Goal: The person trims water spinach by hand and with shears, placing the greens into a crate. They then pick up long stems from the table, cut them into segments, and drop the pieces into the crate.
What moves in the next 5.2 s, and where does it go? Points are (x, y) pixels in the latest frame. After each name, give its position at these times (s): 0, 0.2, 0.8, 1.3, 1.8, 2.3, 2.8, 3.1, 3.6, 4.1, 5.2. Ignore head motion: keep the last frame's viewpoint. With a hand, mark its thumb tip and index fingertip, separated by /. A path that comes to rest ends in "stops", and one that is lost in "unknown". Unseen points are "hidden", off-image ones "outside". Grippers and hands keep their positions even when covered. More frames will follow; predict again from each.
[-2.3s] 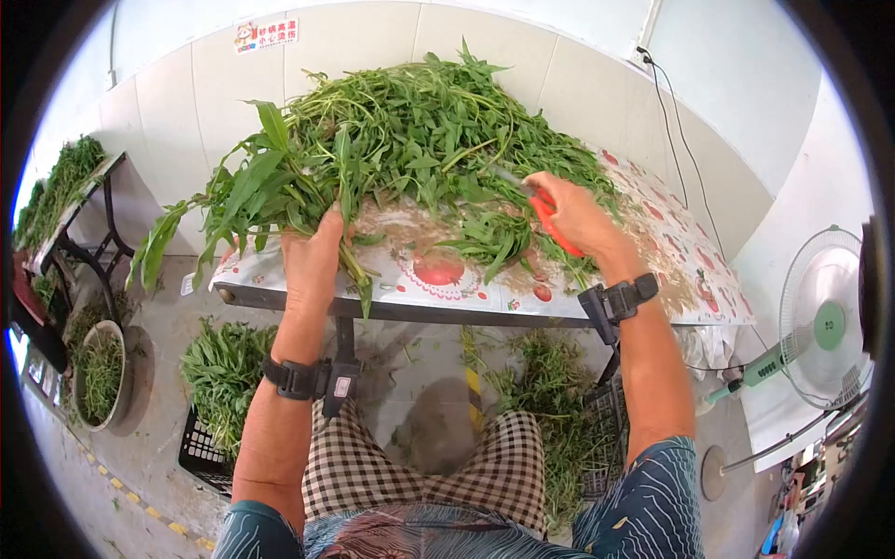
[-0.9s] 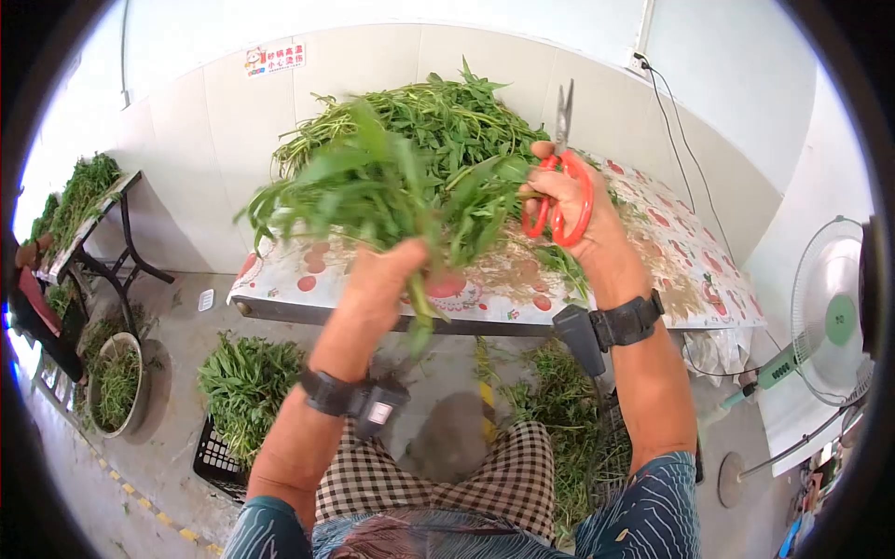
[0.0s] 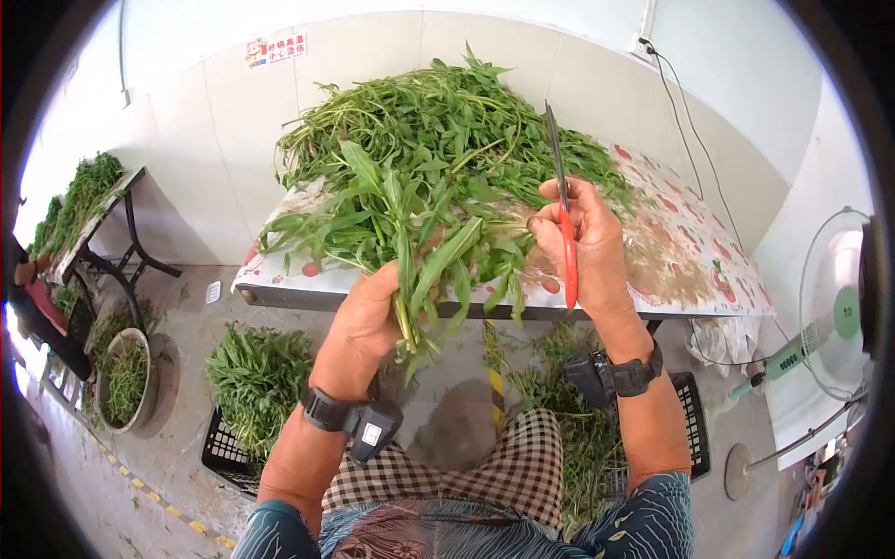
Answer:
red-handled scissors: (565, 212) (581, 226) (604, 289) (452, 398) (495, 390) (587, 260) (582, 261) (495, 339) (483, 349) (560, 242) (547, 252)
bunch of leafy water spinach: (380, 231) (374, 238) (354, 281) (381, 307) (351, 316) (343, 311) (353, 310) (377, 312) (372, 311) (398, 318) (394, 319)
short leafy water spinach sprig: (492, 252) (495, 273) (506, 310) (397, 320) hidden hidden hidden hidden hidden hidden hidden
left hand: (412, 251)/(434, 254) (408, 258)/(425, 259) (395, 317)/(402, 309) (431, 384)/(428, 357) (381, 386)/(398, 363) (379, 375)/(392, 352) (393, 370)/(402, 354) (424, 364)/(433, 336) (418, 369)/(422, 348) (430, 388)/(440, 373) (430, 383)/(438, 374)
right hand: (540, 221)/(546, 191) (550, 233)/(558, 212) (578, 278)/(591, 262) (445, 401)/(446, 377) (487, 376)/(488, 350) (595, 269)/(594, 247) (584, 264)/(584, 245) (483, 345)/(478, 309) (472, 350)/(477, 314) (562, 252)/(568, 230) (543, 257)/(551, 233)

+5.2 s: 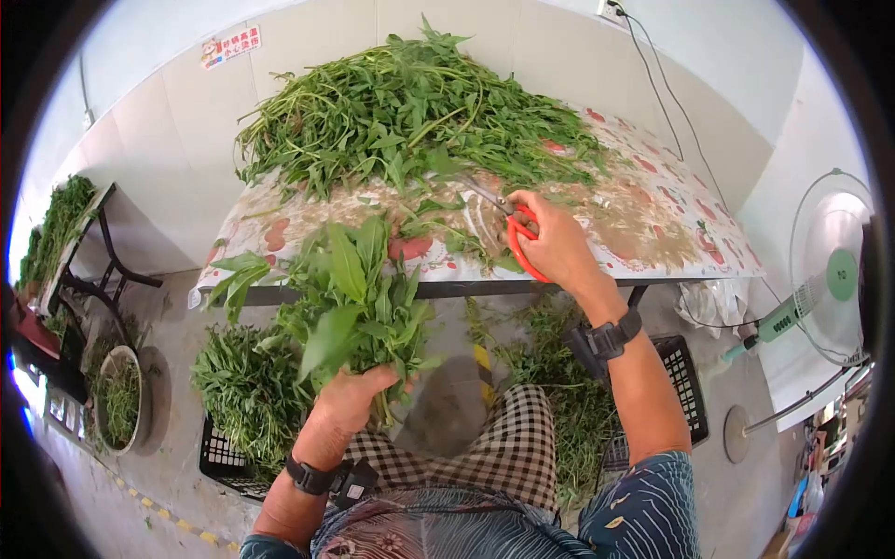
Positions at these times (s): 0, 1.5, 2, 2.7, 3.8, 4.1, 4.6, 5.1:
red-handled scissors: (513, 221) (572, 268) (605, 218) (565, 218) (580, 222) (582, 221) (575, 225) (570, 221)
bunch of leafy water spinach: (352, 307) (314, 313) (171, 307) (239, 405) (223, 372) (217, 371) (228, 367) (235, 378)
left hand: (395, 372)/(404, 362) (353, 357)/(361, 347) (223, 324)/(233, 317) (268, 465)/(263, 461) (219, 401)/(207, 399) (223, 390)/(213, 397) (241, 392)/(230, 389) (199, 384)/(201, 380)
right hand: (509, 226)/(516, 200) (588, 240)/(557, 238) (581, 217)/(585, 200) (548, 230)/(561, 196) (562, 236)/(577, 203) (564, 237)/(583, 209) (556, 235)/(579, 207) (553, 236)/(569, 205)

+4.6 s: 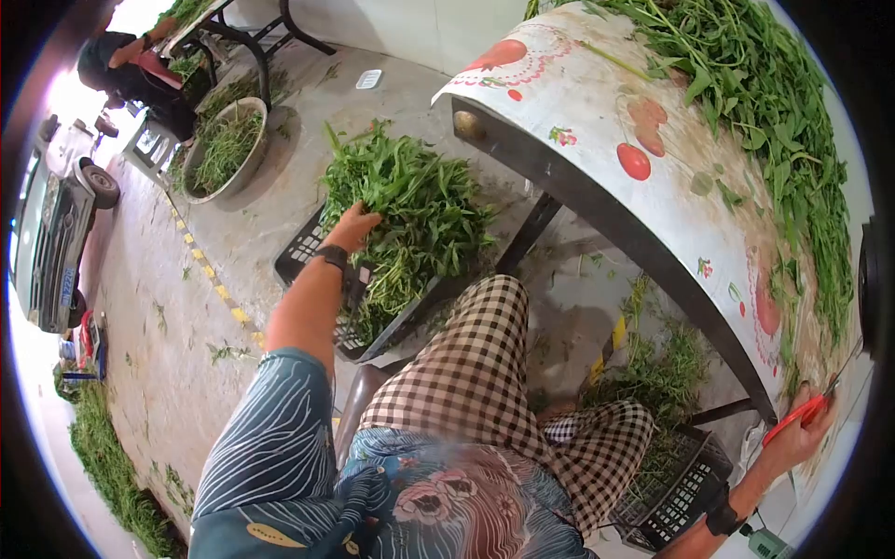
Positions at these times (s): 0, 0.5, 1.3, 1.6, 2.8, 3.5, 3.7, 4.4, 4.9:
red-handled scissors: (819, 400) (820, 391) (826, 396) (840, 382) hidden (815, 186) hidden hidden hidden
left hand: (385, 220)/(370, 206) (337, 192)/(342, 187) (754, 284)/(759, 268) (776, 317)/(787, 309) (787, 319)/(794, 307) (785, 312)/(794, 295) stops
right hand: (808, 389)/(831, 389) (805, 387)/(829, 377) (815, 395)/(836, 376) (834, 379)/(851, 355) unknown

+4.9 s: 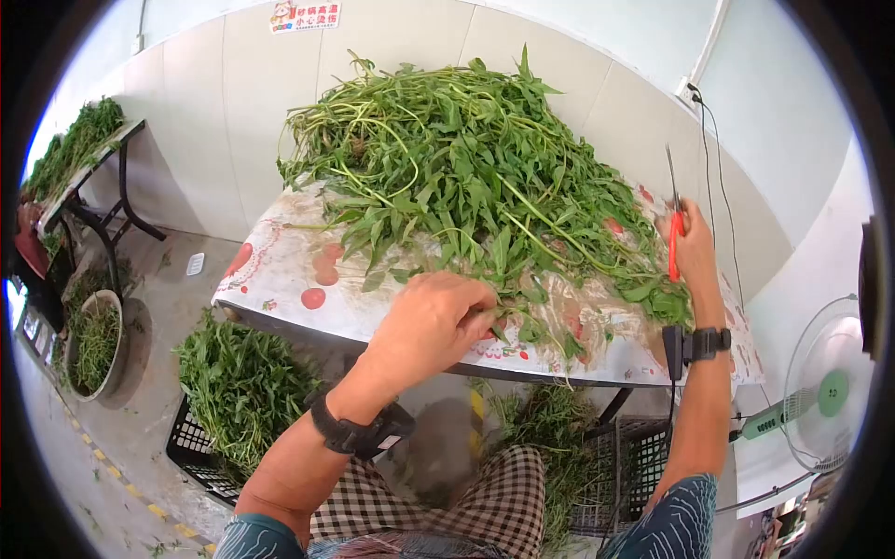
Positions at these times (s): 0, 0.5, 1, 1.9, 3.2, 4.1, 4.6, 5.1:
red-handled scissors: (677, 221) (526, 225) (646, 245) (707, 286) (711, 247) (586, 302) (606, 295) (688, 231)
long water spinach stem: hidden hidden (584, 209) (605, 268) (693, 197) (542, 291) (561, 293) (605, 261)
left hand: (483, 317)/(484, 304) (480, 311)/(482, 301) (481, 313)/(481, 302) (484, 314)/(483, 304) (483, 315)/(483, 303) (491, 308)/(488, 298) (469, 290)/(474, 281) (483, 304)/(479, 291)
right hand: (660, 222)/(673, 209) (525, 242)/(531, 215) (646, 259)/(646, 227) (699, 291)/(709, 270) (684, 245)/(697, 220) (568, 316)/(565, 280) (593, 305)/(591, 267) (679, 240)/(696, 212)

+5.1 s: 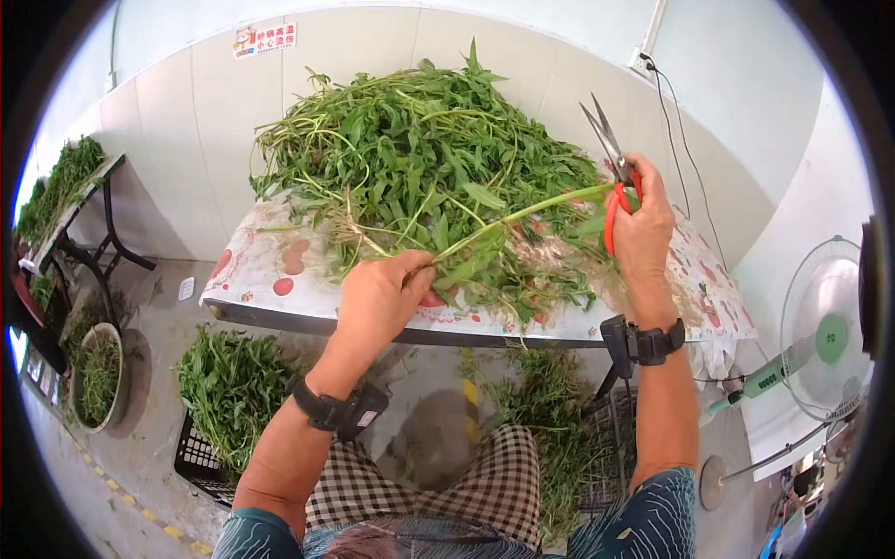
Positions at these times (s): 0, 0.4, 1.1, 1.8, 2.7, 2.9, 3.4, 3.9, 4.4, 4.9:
red-handled scissors: (621, 179) (624, 200) (562, 291) (589, 341) (539, 380) (528, 423) (496, 431) (505, 440) (477, 443) (453, 437)
long water spinach stem: (524, 212) (509, 206) (524, 236) (574, 329) (514, 306) (504, 299) (528, 313) (498, 312) (495, 344) (498, 355)
left hand: (428, 273)/(425, 262) (409, 246)/(412, 256) (415, 263)/(423, 269) (479, 387)/(489, 367) (470, 391)/(480, 388) (456, 388)/(468, 385) (457, 412)/(468, 413) (383, 405)/(398, 420) (404, 433)/(413, 433) (425, 437)/(434, 439)
right hand: (614, 190)/(626, 159) (610, 202)/(617, 183) (543, 295)/(533, 275) (560, 342)/(563, 315) (529, 385)/(514, 367) (530, 444)/(503, 401) (484, 448)/(479, 409) (499, 455)/(481, 425) (464, 470)/(456, 427) (439, 464)/(438, 419)

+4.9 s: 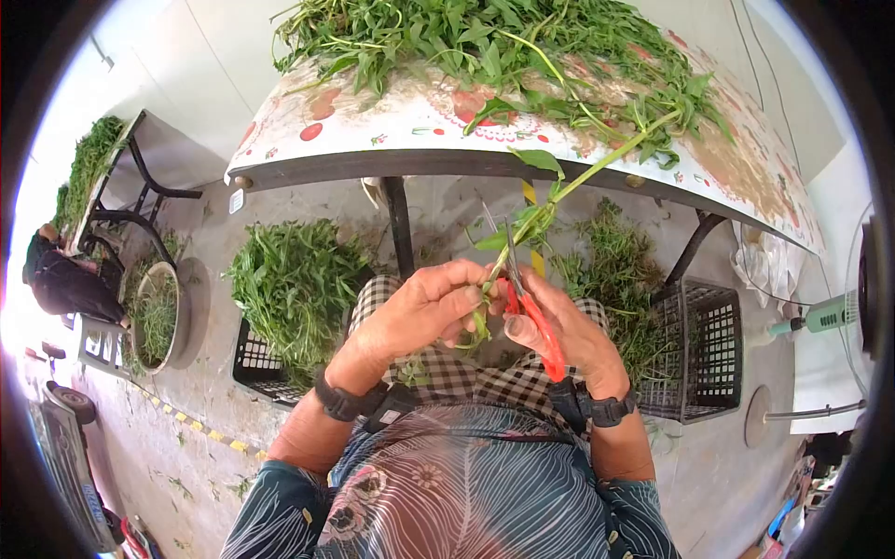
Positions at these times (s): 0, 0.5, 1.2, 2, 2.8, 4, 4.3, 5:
red-handled scissors: (519, 293) (516, 308) (561, 319) (682, 218) hidden hidden (684, 184) (706, 99)
long water spinach stem: (573, 183) (578, 184) (614, 173) (673, 168) (772, 31) (775, 29) (584, 90) (495, 62)
left hand: (483, 289)/(495, 294) (483, 292)/(493, 299) (507, 248)/(512, 229) (586, 306)/(601, 300) (512, 235)/(529, 234) (548, 117)/(569, 125) (473, 8)/(521, 20) (403, 57)/(416, 48)
right hand: (500, 326)/(501, 271) (502, 336)/(497, 288) (553, 343)/(545, 317) (650, 206)/(658, 187) unknown

